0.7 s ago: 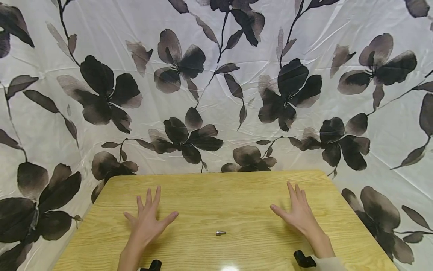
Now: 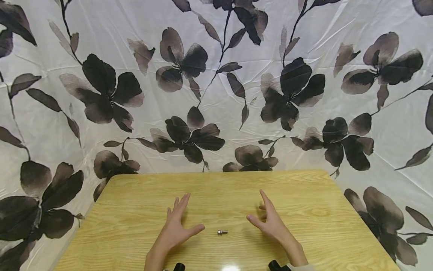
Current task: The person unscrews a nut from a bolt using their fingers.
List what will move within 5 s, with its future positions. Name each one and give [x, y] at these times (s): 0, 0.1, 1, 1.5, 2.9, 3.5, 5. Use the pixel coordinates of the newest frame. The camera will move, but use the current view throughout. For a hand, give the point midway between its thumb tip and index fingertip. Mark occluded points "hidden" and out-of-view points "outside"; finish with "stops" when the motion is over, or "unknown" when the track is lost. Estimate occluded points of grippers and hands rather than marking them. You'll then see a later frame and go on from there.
small silver bolt: [223, 233] [223, 233] [223, 233] [223, 233] [224, 234] [225, 211] [220, 203]
small silver hex nut: [221, 233] [221, 233] [221, 233] [221, 233] [222, 234] [223, 211] [219, 203]
left hand: [191, 207] [194, 208] [213, 220] [216, 229] [215, 232] [216, 209] [211, 203]
right hand: [248, 201] [243, 202] [224, 216] [220, 227] [218, 231] [222, 210] [217, 200]

